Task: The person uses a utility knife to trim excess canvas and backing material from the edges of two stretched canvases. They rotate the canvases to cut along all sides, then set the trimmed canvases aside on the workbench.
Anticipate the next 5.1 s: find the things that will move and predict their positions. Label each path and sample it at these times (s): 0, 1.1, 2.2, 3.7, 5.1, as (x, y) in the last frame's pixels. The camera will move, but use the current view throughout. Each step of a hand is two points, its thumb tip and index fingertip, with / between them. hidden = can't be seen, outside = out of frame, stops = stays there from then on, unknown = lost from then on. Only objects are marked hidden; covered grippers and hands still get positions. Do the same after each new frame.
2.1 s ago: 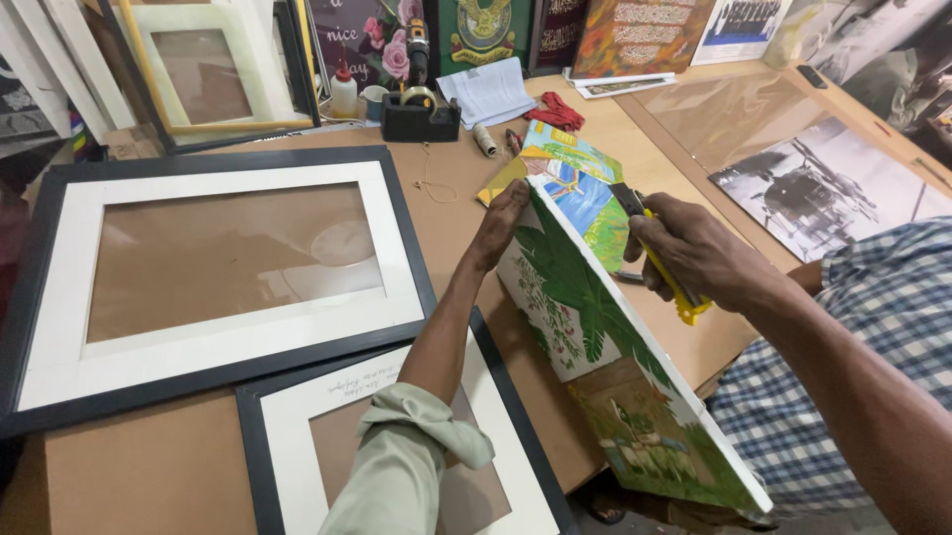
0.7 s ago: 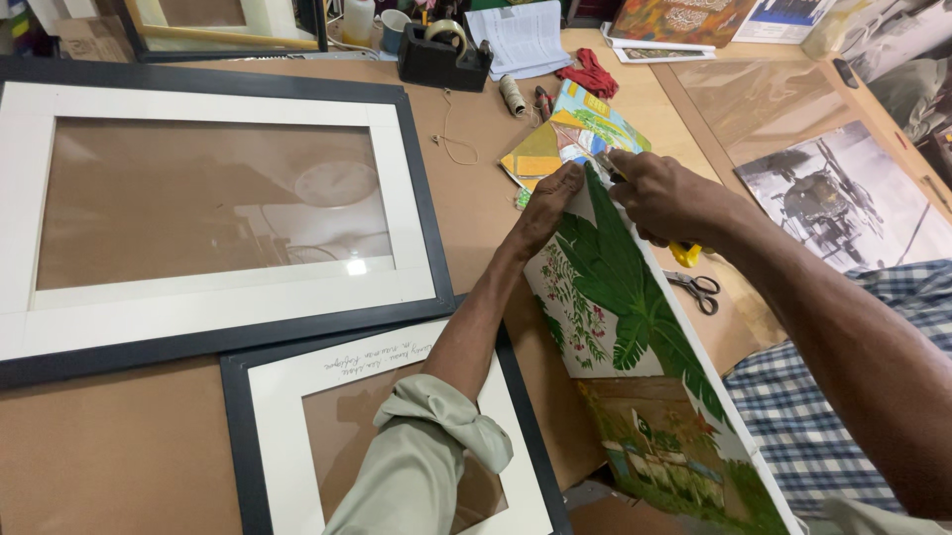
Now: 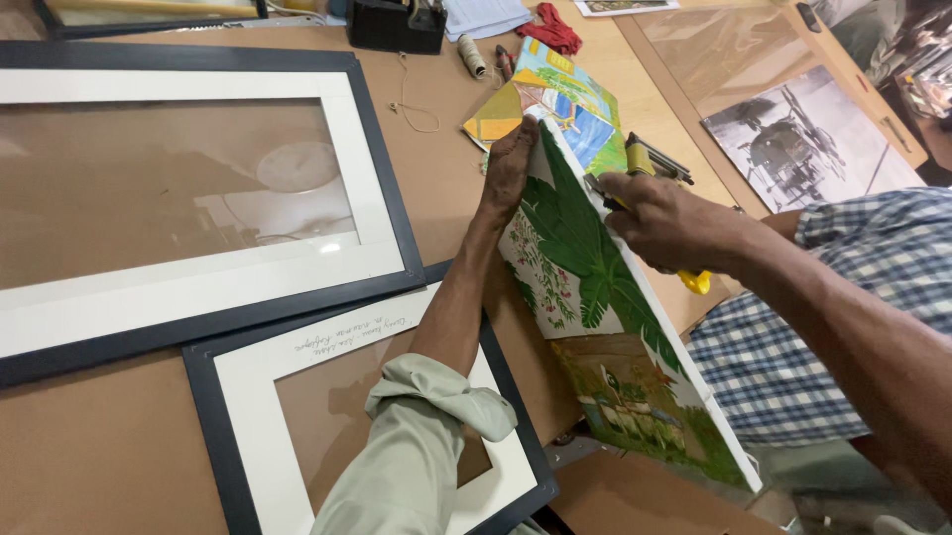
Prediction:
stretched canvas with green painting: (617, 320) (636, 324) (637, 344) (696, 335) (723, 341)
yellow utility knife: (650, 238) (717, 327) (807, 491) outside (732, 460)
left hand: (528, 117)/(549, 143) (663, 235)/(632, 229) (649, 239)/(614, 237) (752, 438)/(785, 436) (738, 455)/(773, 447)
right hand: (609, 219)/(599, 200) (687, 313)/(667, 287) (784, 485)/(747, 410) (735, 530)/(720, 520) (707, 455)/(719, 442)

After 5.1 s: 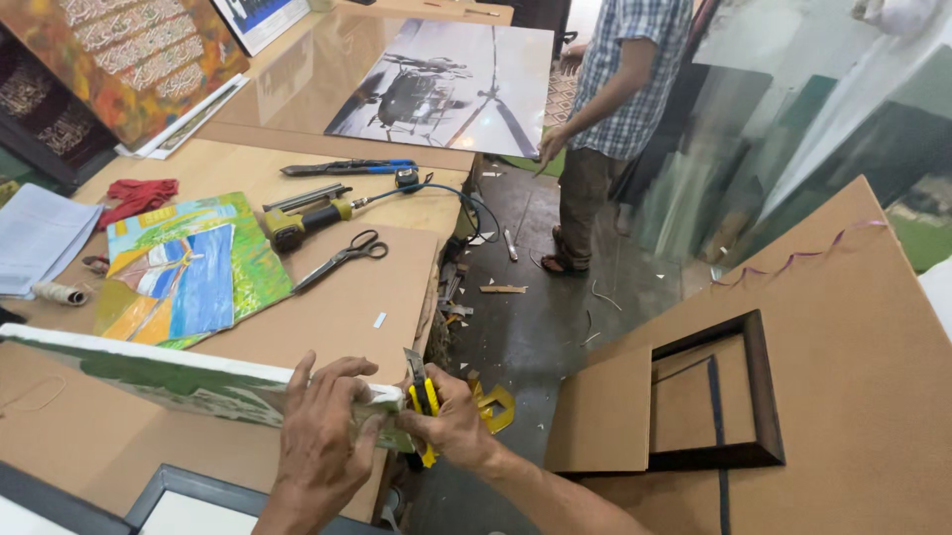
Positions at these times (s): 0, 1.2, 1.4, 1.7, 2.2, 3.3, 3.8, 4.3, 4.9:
stretched canvas with green painting: (208, 389) (245, 385) (250, 389) (258, 395) (262, 379) (273, 377) (274, 371) (269, 366) (233, 373)
yellow utility knife: (422, 401) (426, 405) (416, 406) (412, 408) (406, 407) (415, 435) (417, 444) (415, 446) (452, 421)
left hand: (373, 418)/(368, 396) (378, 399)/(360, 382) (377, 402)/(356, 387) (380, 401)/(360, 387) (375, 402)/(360, 393) (381, 394)/(359, 390) (383, 397)/(361, 388) (381, 395)/(357, 390) (354, 376)/(335, 365)
right hand: (392, 422)/(403, 398) (413, 414)/(404, 379) (406, 416)/(396, 381) (401, 418)/(402, 396) (402, 423)/(399, 403) (409, 444)/(404, 423) (410, 449)/(407, 433) (412, 455)/(417, 443) (438, 424)/(446, 420)

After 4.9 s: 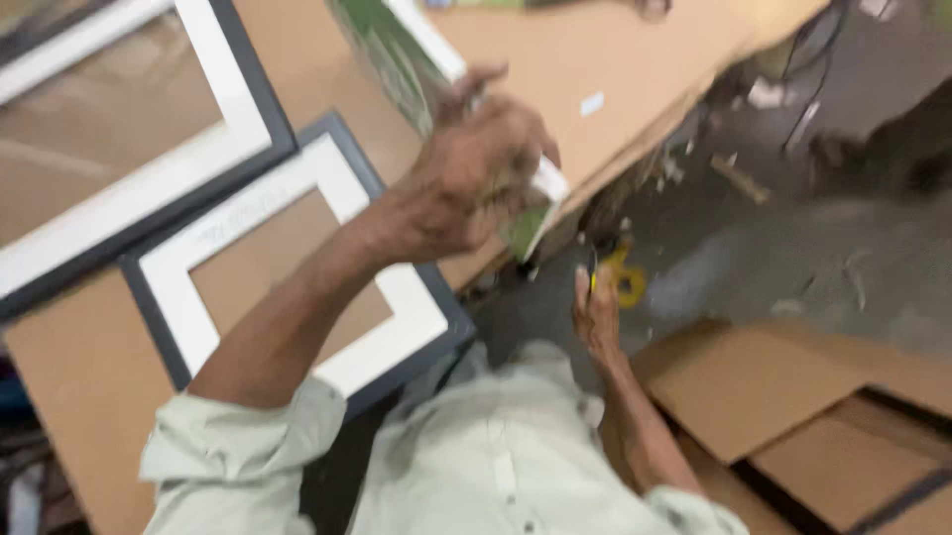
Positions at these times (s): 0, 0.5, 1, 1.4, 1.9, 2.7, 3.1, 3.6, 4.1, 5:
stretched canvas with green painting: (439, 101) (393, 88) (389, 72) (374, 73) (370, 78) (376, 88) (378, 82) (379, 66) (369, 87) (364, 80)
yellow utility knife: (592, 279) (579, 255) (588, 268) (603, 249) (581, 246) (585, 288) (589, 258) (584, 246) (627, 317) (563, 254)
left hand: (555, 191)/(547, 165) (546, 230)/(543, 209) (542, 243)/(547, 209) (537, 229)/(539, 203) (529, 219)/(533, 205) (526, 219)/(531, 212) (533, 226)/(535, 211) (521, 217)/(540, 206) (520, 228)/(529, 208) (536, 242)/(544, 221)
right hand: (577, 273)/(587, 275) (543, 247)/(564, 227) (560, 256)/(579, 243) (596, 272)/(607, 246) (573, 272)/(596, 255) (578, 298)/(573, 292) (581, 279)/(598, 271) (587, 285)/(619, 279) (598, 309)/(608, 289) (538, 238)/(558, 219)

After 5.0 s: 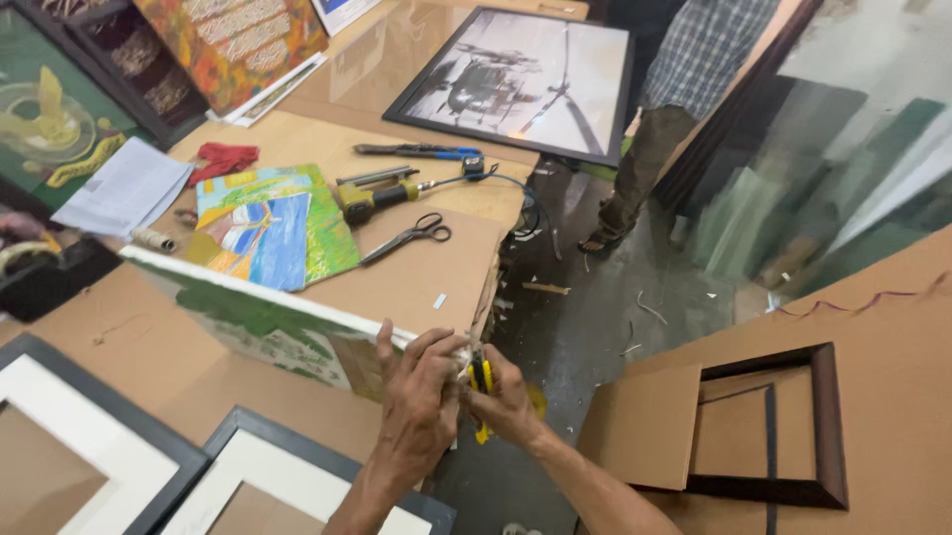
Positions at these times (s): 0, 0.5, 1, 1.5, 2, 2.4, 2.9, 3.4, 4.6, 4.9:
stretched canvas with green painting: (305, 330) (322, 330) (311, 323) (380, 316) (353, 333) (328, 354) (289, 354) (292, 339) (322, 321) (319, 321)
yellow utility knife: (480, 383) (492, 372) (491, 397) (546, 388) (530, 353) (485, 352) (433, 337) (415, 330) (426, 315) (418, 314)
left hand: (462, 377)/(461, 359) (458, 386)/(462, 380) (450, 365)/(452, 345) (300, 246)/(275, 244) (167, 291)/(126, 284) (239, 363)/(186, 326) (278, 367)/(272, 336) (333, 310)/(316, 293) (370, 296)/(352, 278) (366, 295)/(360, 275)
right hand: (458, 382)/(465, 362) (466, 378)/(472, 349) (464, 414)/(474, 375) (512, 401)/(517, 366) (495, 362)/(493, 359) (449, 350)/(451, 351) (393, 343)/(403, 328) (367, 332)/(385, 322) (415, 329)/(412, 295) (413, 332)/(415, 304)

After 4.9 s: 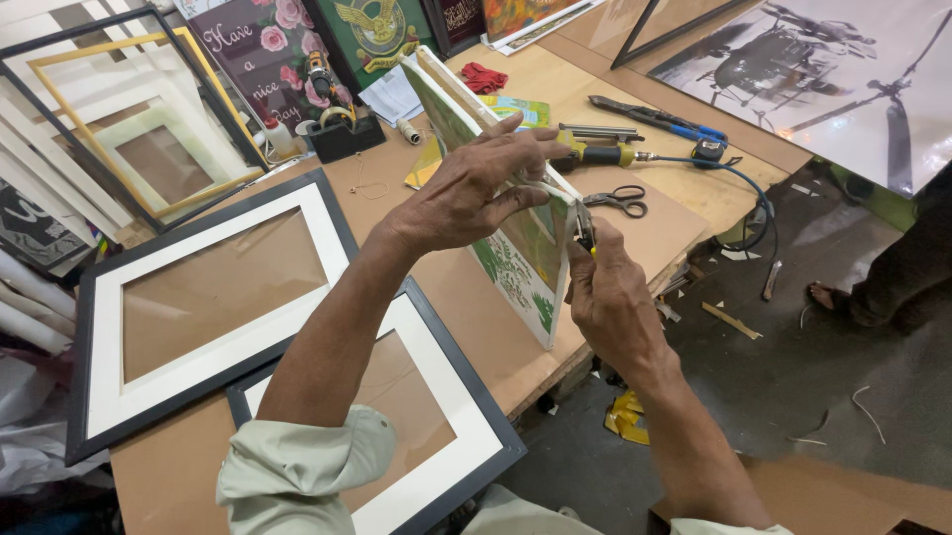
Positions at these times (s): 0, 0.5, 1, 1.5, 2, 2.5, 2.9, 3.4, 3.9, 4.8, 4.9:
stretched canvas with green painting: (498, 205) (506, 202) (517, 198) (526, 196) (540, 207) (545, 201) (548, 214) (555, 241) (558, 251) (568, 245) (567, 245)
yellow utility knife: (585, 235) (588, 232) (594, 255) (590, 283) (585, 324) (577, 344) (573, 341) (580, 345) (582, 341) (576, 355) (572, 362)
left hand: (546, 198)/(548, 177) (550, 203)/(576, 151) (562, 206)/(581, 162) (567, 208)/(594, 159) (572, 212)/(574, 180) (586, 207)/(589, 170) (590, 206)/(577, 172) (594, 237)/(587, 204) (571, 231)/(559, 211) (579, 228)/(568, 211) (583, 229)/(564, 212)
right hand: (573, 250)/(586, 224) (571, 250)/(593, 248) (581, 272)/(599, 273) (574, 296)/(591, 302) (572, 323)/(586, 320) (568, 337)/(579, 330) (566, 342)/(574, 331) (572, 350)/(581, 348) (572, 344)/(582, 339) (569, 361)/(579, 357) (568, 364)/(578, 359)

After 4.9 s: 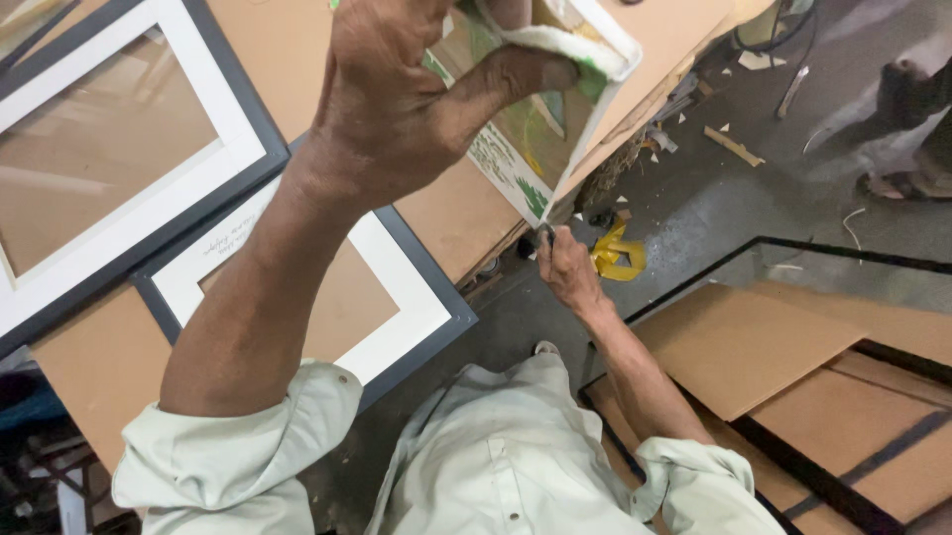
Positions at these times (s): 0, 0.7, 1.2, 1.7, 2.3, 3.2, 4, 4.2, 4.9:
stretched canvas with green painting: (521, 111) (459, 81) (429, 21) (411, 60) (392, 103) (392, 95) (403, 95) (397, 87) (395, 86)
yellow utility knife: (546, 235) (558, 309) (601, 215) (577, 207) (677, 229) (658, 156) (632, 152) (622, 153) (603, 164)
left hand: (548, 80)/(513, 48) (541, 30)/outside (605, 123)/(577, 27) (546, 109)/(539, 101) (557, 104)/(561, 60) (574, 116)/(603, 36) (573, 128)/(597, 56) (570, 125)/(601, 61) (566, 127)/(604, 73)
right hand: (542, 237)/(553, 232) (554, 267)/(561, 260) (575, 212)/(583, 188) (554, 194)/(546, 174) (658, 202)/(644, 193) (623, 163)/(639, 166) (600, 167)/(617, 175) (592, 164)/(615, 173) (578, 170)/(605, 174)

